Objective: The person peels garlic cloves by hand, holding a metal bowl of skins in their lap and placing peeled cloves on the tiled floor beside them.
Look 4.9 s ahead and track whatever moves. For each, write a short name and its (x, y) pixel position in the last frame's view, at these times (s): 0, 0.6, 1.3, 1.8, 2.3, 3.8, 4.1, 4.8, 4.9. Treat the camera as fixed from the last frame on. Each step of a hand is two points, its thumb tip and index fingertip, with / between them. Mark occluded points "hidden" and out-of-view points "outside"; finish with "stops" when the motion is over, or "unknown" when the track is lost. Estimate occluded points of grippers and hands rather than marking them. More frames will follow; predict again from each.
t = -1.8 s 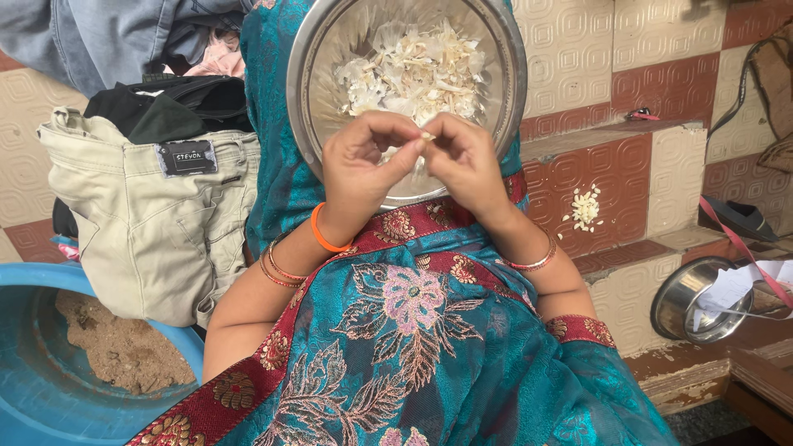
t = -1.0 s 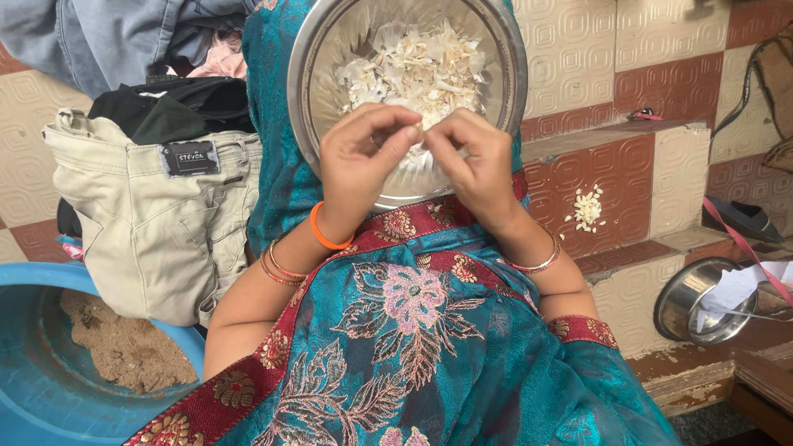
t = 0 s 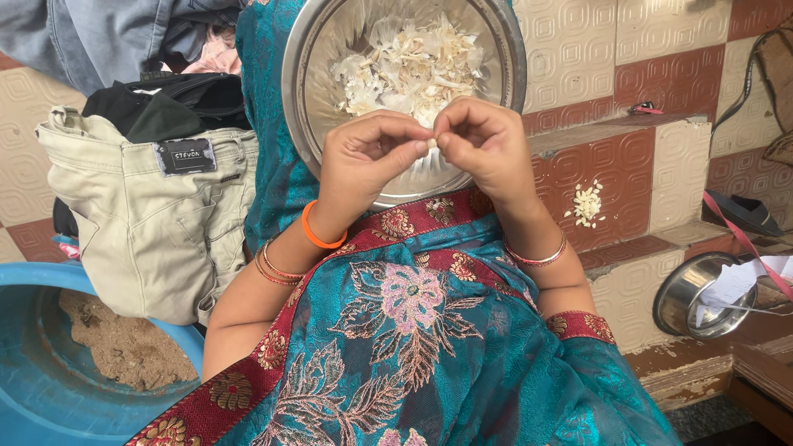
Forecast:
small garlic clove: (431, 142) (423, 130) (433, 141) (430, 124) (432, 134) hidden hidden hidden hidden
left hand: (422, 145)/(425, 131) (420, 142)/(421, 123) (429, 150)/(422, 133) (410, 133)/(420, 116) (423, 144)/(429, 122) (442, 159)/(446, 146) (429, 150)/(434, 137) (388, 148)/(387, 142) (386, 149)/(387, 143)
right hand: (439, 136)/(441, 134) (453, 125)/(450, 125) (443, 140)/(445, 137) (438, 138)/(449, 127) (437, 139)/(439, 130) (605, 184)/(610, 181) (633, 158)/(634, 172) (428, 140)/(425, 136) (442, 130)/(438, 125)

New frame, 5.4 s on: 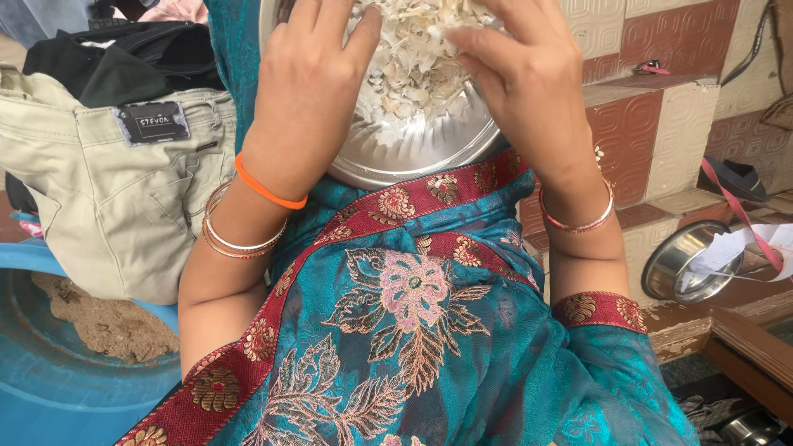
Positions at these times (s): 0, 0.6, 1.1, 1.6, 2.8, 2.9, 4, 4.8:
small garlic clove: hidden hidden hidden hidden (427, 104) (424, 106) (413, 87) (433, 109)
left hand: (348, 57)/(365, 16) (355, 81)/(346, 74) (423, 109)/(419, 90) (419, 123)/(415, 106) (420, 117)/(424, 92) (416, 117)/(419, 96) (402, 102)/(404, 85) (421, 126)/(421, 113)
right hand: (474, 64)/(466, 45) (390, 105)/(387, 97) (437, 105)/(437, 92) (566, 113)/(566, 112) (433, 108)/(444, 98) (431, 106)/(439, 95) (457, 75)/(452, 110) (438, 111)/(446, 105)

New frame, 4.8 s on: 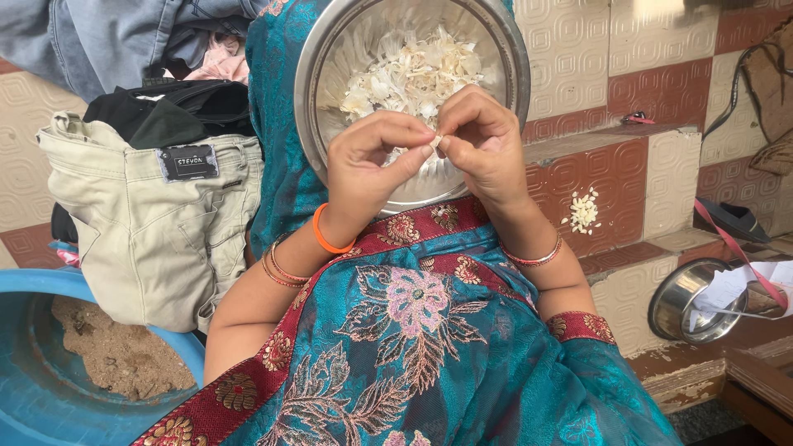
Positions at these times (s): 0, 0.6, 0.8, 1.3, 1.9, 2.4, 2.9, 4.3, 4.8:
steel bowl of garlic skins: (411, 94) (411, 94) (411, 94) (411, 94) (411, 94) (411, 94) (411, 94) outside outside
small garlic clove: (436, 141) (426, 135) (427, 135) (424, 129) (421, 131) (426, 147) hidden hidden hidden
left hand: (426, 155)/(426, 144) (411, 133)/(421, 123) (413, 134)/(424, 123) (403, 128)/(418, 124) (420, 146)/(414, 117) (426, 155)/(425, 117) (436, 156)/(434, 145) (440, 31)/(437, 2) outside
right hand: (440, 143)/(447, 138) (435, 142)/(439, 133) (435, 135)/(439, 128) (434, 121)/(433, 114) (466, 108)/(466, 113) (436, 149)/(439, 136) (604, 169)/(611, 177) (640, 29)/(641, 22) unknown

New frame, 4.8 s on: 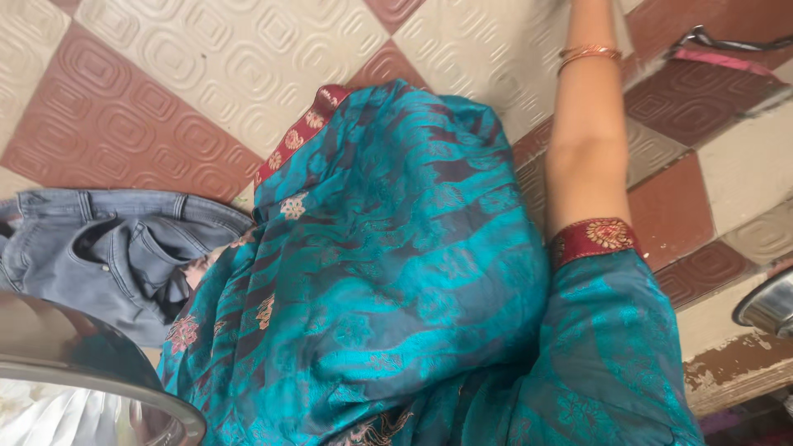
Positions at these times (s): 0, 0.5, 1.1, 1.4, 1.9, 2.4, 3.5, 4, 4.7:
steel bowl of garlic skins: (56, 403) (78, 420) outside outside outside outside outside stops
left hand: (155, 404)/(117, 389) (165, 433)/(117, 414) outside outside outside outside outside outside outside

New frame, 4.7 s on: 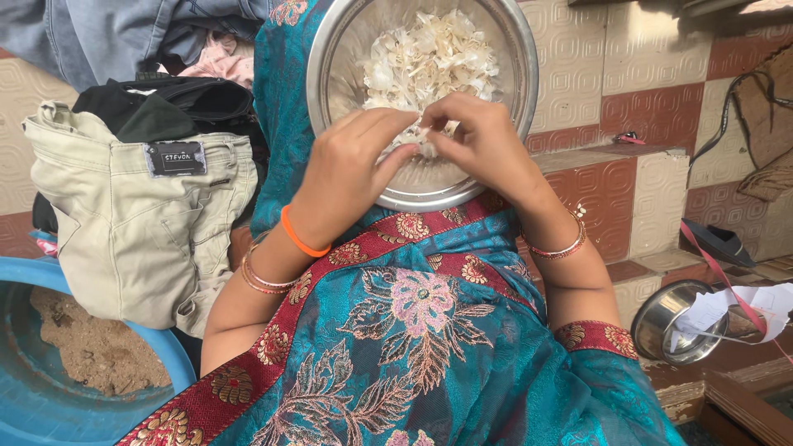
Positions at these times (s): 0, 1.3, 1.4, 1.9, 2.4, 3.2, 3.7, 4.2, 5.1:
small garlic clove: hidden hidden hidden hidden (452, 153) (446, 134) (440, 144) (434, 138) (430, 157)
left hand: (411, 150)/(410, 121) (436, 150)/(433, 140) (436, 150)/(434, 137) (439, 154)/(439, 144) (467, 152)/(474, 129) (438, 146)/(454, 124) (435, 163)/(450, 130) (443, 149)/(443, 130) (431, 167)/(449, 146)
right hand: (430, 137)/(429, 124) (535, 203)/(539, 202) (535, 201)/(540, 201) (545, 190)/(552, 191) (483, 154)/(498, 156) (465, 140)/(463, 129) (457, 141)/(463, 140) (483, 115)/(480, 124) (452, 155)/(450, 152)

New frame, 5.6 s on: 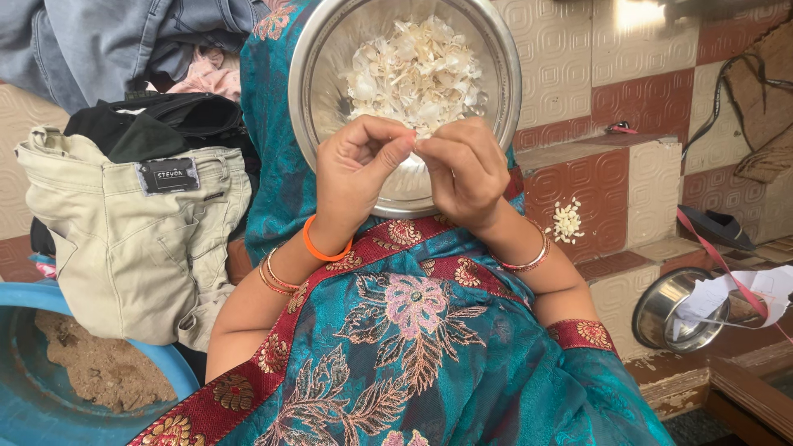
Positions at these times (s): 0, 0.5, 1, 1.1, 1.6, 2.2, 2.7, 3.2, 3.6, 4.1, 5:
small garlic clove: (416, 141) (419, 134) (426, 156) (422, 152) (410, 135) (418, 141) (415, 150) (422, 138) (418, 147) (426, 157) (434, 153)
left hand: (407, 147)/(406, 139) (407, 141)/(409, 126) (419, 172)/(418, 159) (410, 160)/(405, 151) (401, 145)/(398, 133) (408, 146)/(406, 137) (401, 146)/(398, 143) (409, 146)/(408, 133) (407, 151)/(406, 141) (396, 142)/(394, 141) (421, 157)/(426, 148)
right hand: (417, 145)/(428, 144) (433, 135)/(431, 129) (438, 146)/(430, 150) (430, 146)/(425, 149) (433, 142)/(440, 130) (430, 149)/(433, 137) (428, 150)/(423, 142) (433, 144)/(434, 130) (428, 153)/(428, 141) (434, 158)/(436, 146) (435, 155)/(441, 155)

